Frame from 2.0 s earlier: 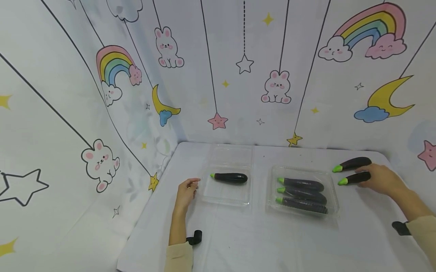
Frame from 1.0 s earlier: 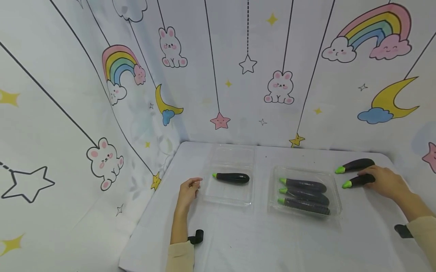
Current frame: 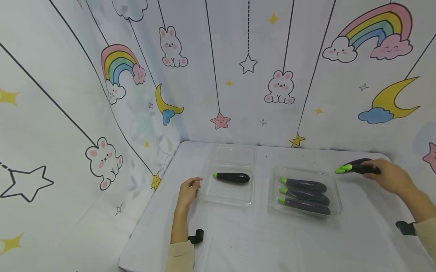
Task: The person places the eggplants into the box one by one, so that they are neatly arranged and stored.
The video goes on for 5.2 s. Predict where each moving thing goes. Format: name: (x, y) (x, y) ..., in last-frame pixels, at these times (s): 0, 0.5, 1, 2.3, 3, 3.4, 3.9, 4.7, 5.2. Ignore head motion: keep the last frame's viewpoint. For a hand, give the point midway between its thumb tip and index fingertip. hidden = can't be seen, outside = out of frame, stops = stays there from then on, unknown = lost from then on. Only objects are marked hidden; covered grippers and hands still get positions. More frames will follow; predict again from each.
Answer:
dark eggplant with green stem: (363, 168) (358, 161) (356, 157) (342, 153) (331, 155) (326, 155) (320, 157) (306, 157) (297, 158)
right hand: (369, 172) (363, 163) (360, 160) (344, 155) (334, 157) (328, 157) (321, 158) (307, 158) (299, 159)

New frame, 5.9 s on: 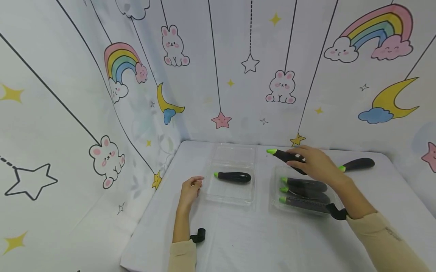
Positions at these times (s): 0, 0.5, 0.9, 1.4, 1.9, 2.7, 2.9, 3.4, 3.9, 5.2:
dark eggplant with green stem: (287, 157) (276, 156) (266, 157) (256, 159) (249, 163) (238, 169) (236, 169) (232, 176) (232, 178) (231, 184)
right hand: (289, 158) (278, 157) (268, 159) (258, 160) (251, 164) (239, 169) (237, 171) (232, 177) (233, 181) (233, 185)

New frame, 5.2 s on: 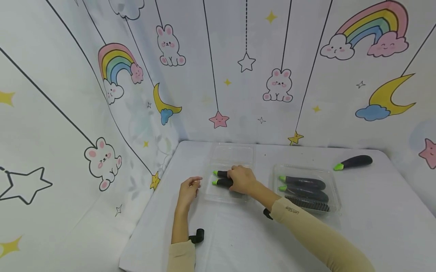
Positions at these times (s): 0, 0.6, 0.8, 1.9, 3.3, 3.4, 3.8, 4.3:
right hand: (231, 185) (232, 182) (233, 180) (248, 168) (292, 153) (296, 153) (308, 152) (324, 154)

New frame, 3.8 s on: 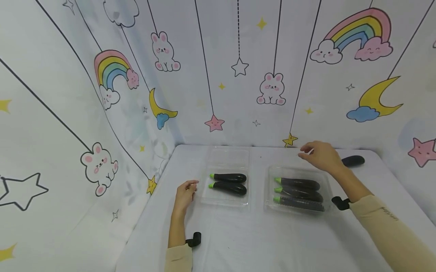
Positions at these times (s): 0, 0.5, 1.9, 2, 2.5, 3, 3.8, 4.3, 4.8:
dark eggplant with green stem: (349, 162) (349, 162) (344, 163) (344, 163) (345, 166) (346, 165) (344, 157) (342, 152) (336, 147)
right hand: (302, 153) (317, 154) (347, 163) (348, 163) (352, 164) (352, 165) (347, 158) (344, 152) (337, 147)

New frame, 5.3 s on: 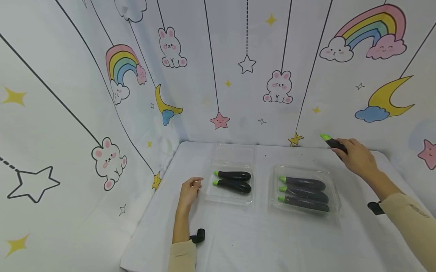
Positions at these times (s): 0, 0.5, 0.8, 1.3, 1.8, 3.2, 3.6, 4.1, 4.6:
dark eggplant with green stem: (339, 146) (331, 144) (326, 143) (317, 145) (307, 147) (278, 154) (271, 154) (264, 157) (255, 161)
right hand: (339, 145) (331, 143) (325, 142) (317, 143) (307, 146) (277, 152) (271, 154) (263, 156) (253, 160)

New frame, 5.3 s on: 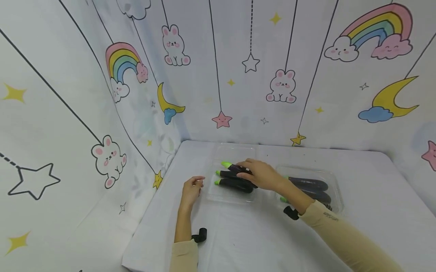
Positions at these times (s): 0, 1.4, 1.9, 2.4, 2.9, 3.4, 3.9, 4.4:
dark eggplant with green stem: (240, 171) (231, 190) (232, 191) stops
left hand: (204, 180) (204, 181) (205, 180) (204, 180) (202, 173) (207, 164) (209, 160) (212, 159)
right hand: (238, 171) (230, 192) (229, 191) (239, 172) (251, 159) (261, 156) (259, 162) (257, 164)

